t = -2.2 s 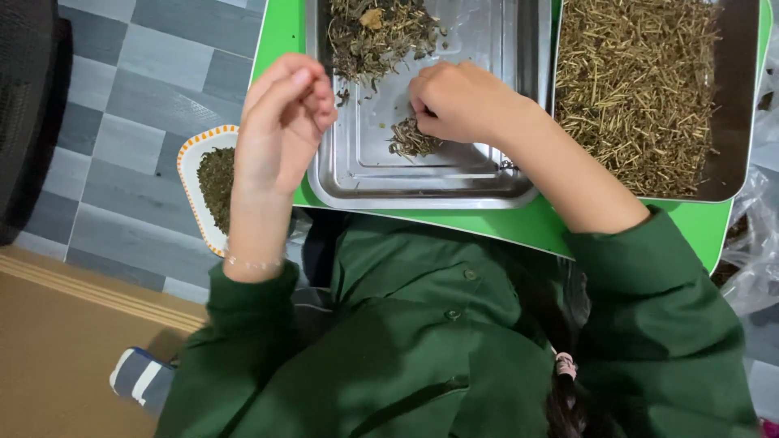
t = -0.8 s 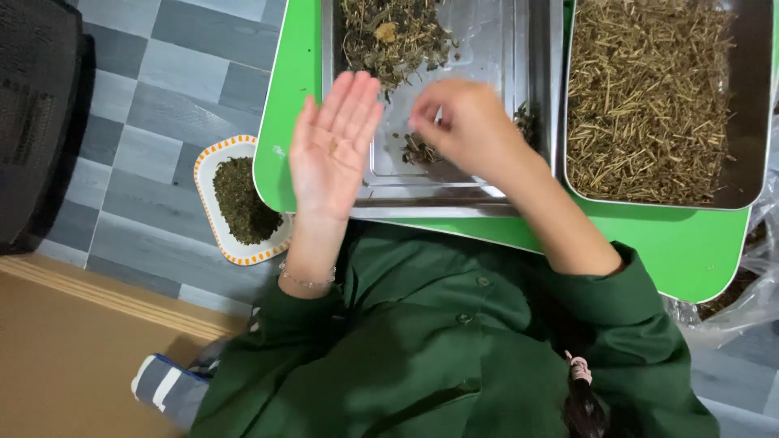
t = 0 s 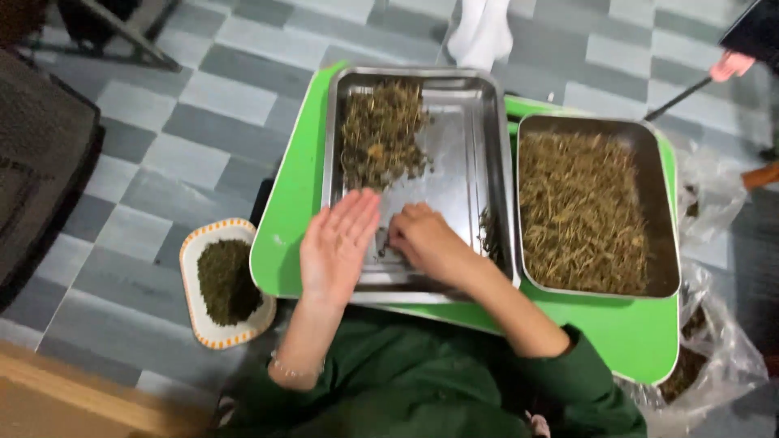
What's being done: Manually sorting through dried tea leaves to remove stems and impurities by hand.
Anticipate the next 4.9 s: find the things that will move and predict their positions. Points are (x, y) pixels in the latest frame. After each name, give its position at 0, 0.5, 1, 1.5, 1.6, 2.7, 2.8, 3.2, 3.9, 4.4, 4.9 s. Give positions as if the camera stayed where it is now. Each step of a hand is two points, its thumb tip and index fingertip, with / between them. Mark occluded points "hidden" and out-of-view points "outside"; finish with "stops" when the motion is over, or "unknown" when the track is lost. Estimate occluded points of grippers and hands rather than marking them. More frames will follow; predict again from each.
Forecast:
small bunch of tea stems: (337, 245) (334, 242) (330, 240) (325, 236) (325, 234) (360, 242) (345, 234) (334, 232) (331, 230) (364, 249) (326, 230)
left hand: (325, 209)/(354, 193) (363, 221)/(388, 202) (313, 207)/(340, 182) (309, 206)/(337, 182) (309, 205)/(337, 182) (343, 215)/(371, 195) (327, 210)/(354, 187) (317, 208)/(342, 187) (313, 206)/(341, 185) (351, 220)/(378, 203) (307, 207)/(334, 185)
right hand: (395, 243)/(398, 240) (386, 222)/(383, 216) (404, 218)/(401, 217) (405, 235)/(402, 238) (404, 237)/(402, 237) (399, 206)/(393, 203) (398, 225)/(394, 219) (403, 228)/(404, 227) (391, 232)/(390, 229) (364, 241)/(354, 233) (386, 244)/(385, 246)

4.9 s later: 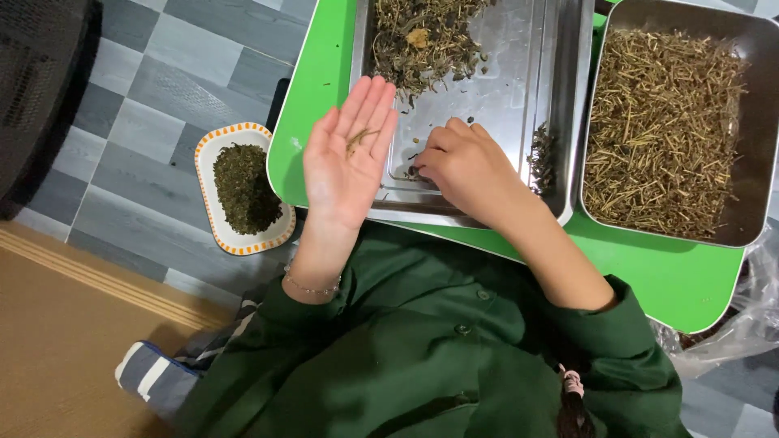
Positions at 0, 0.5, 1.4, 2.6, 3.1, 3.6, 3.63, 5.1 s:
small bunch of tea stems: (357, 139) (361, 140) (364, 139) (383, 150) (375, 146) (391, 155) (395, 156) (384, 147)
left hand: (336, 108)/(369, 84) (340, 110)/(375, 87) (342, 110)/(377, 85) (373, 116)/(402, 100) (360, 116)/(391, 94) (375, 124)/(409, 104) (381, 127)/(415, 107) (369, 118)/(401, 99)
right hand: (424, 163)/(422, 165) (421, 163)/(430, 162) (415, 191)/(413, 198) (405, 147)/(382, 134) (442, 175)/(443, 172) (458, 160)/(459, 156) (455, 159)/(456, 155) (444, 171)/(447, 170)

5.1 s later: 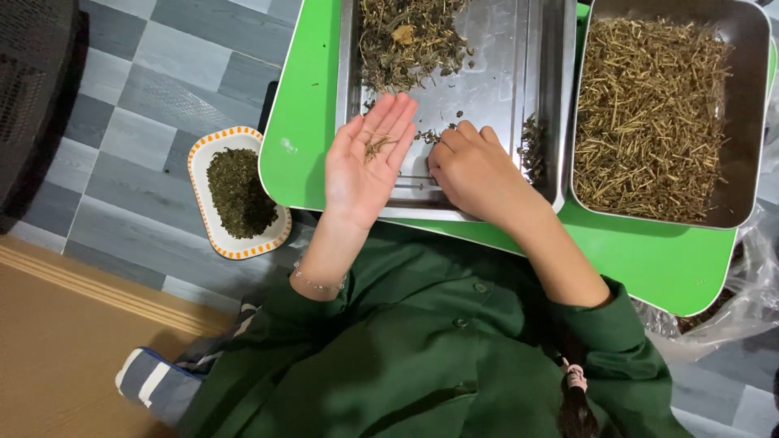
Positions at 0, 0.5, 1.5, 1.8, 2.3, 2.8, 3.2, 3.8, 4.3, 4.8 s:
small bunch of tea stems: (376, 145) (390, 157) (386, 151) (384, 151) (385, 150) (385, 151) (382, 149) (354, 139) (342, 139) (368, 151)
left hand: (361, 117)/(392, 97) (382, 128)/(412, 113) (387, 133)/(405, 103) (383, 130)/(403, 102) (382, 128)/(403, 101) (382, 128)/(403, 101) (382, 127)/(401, 103) (347, 113)/(369, 85) (333, 114)/(353, 85) (362, 124)/(384, 97)
right hand: (438, 166)/(441, 165) (401, 147)/(393, 142) (480, 158)/(475, 155) (477, 157)/(476, 147) (453, 176)/(456, 174) (455, 172)/(462, 169) (428, 171)/(430, 178) (422, 174)/(426, 175) (410, 183)/(413, 187) (413, 162)/(413, 161)

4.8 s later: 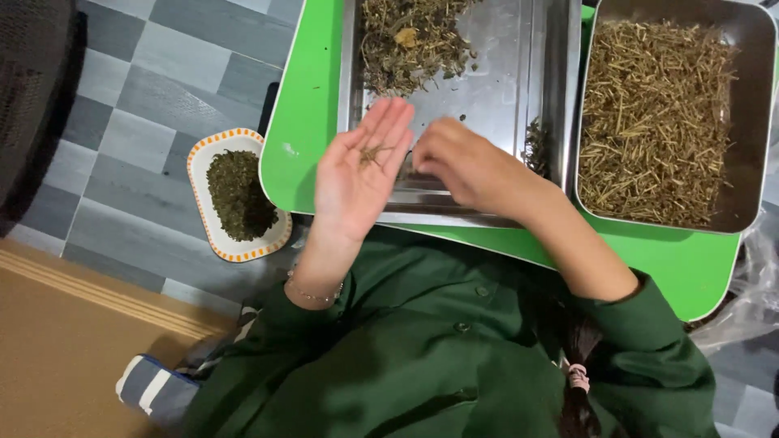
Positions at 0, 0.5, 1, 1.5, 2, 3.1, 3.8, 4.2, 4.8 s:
small bunch of tea stems: (370, 156) (344, 145) (328, 141) (332, 141) (333, 142) (405, 167) hidden hidden hidden
left hand: (363, 129)/(386, 102) (321, 115)/(350, 91) (307, 113)/(331, 86) (311, 116)/(337, 90) (313, 117)/(336, 92) (399, 136)/(423, 122) (763, 42)/(732, 33) (636, 71)/(637, 52) (454, 144)/(454, 141)
right hand: (416, 167)/(416, 166) (405, 132)/(404, 120) (396, 168)/(400, 171) (402, 174)/(403, 172) (397, 158)/(411, 163) (422, 157)/(412, 152) (624, 232)/(623, 215) (657, 242)/(653, 231) (509, 186)/(514, 176)

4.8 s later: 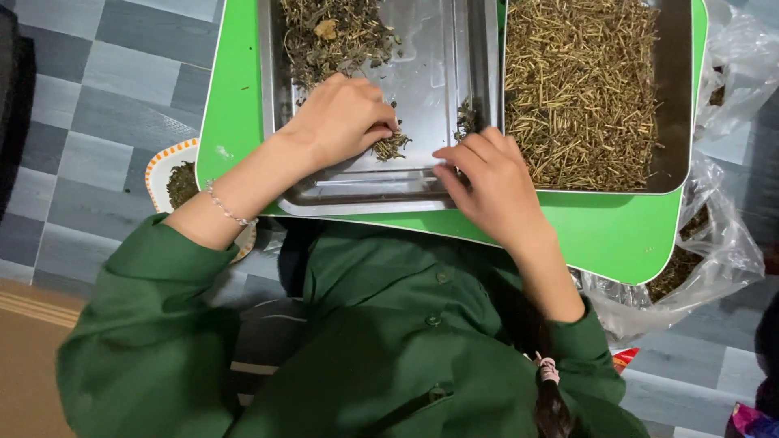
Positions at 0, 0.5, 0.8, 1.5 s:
left hand: (388, 132)/(389, 128) (375, 111)/(374, 111) (366, 119)/(358, 118) (330, 126)/(349, 102)
right hand: (437, 168)/(440, 157) (427, 137)/(422, 129) (424, 126)/(416, 127) (406, 112)/(403, 110)

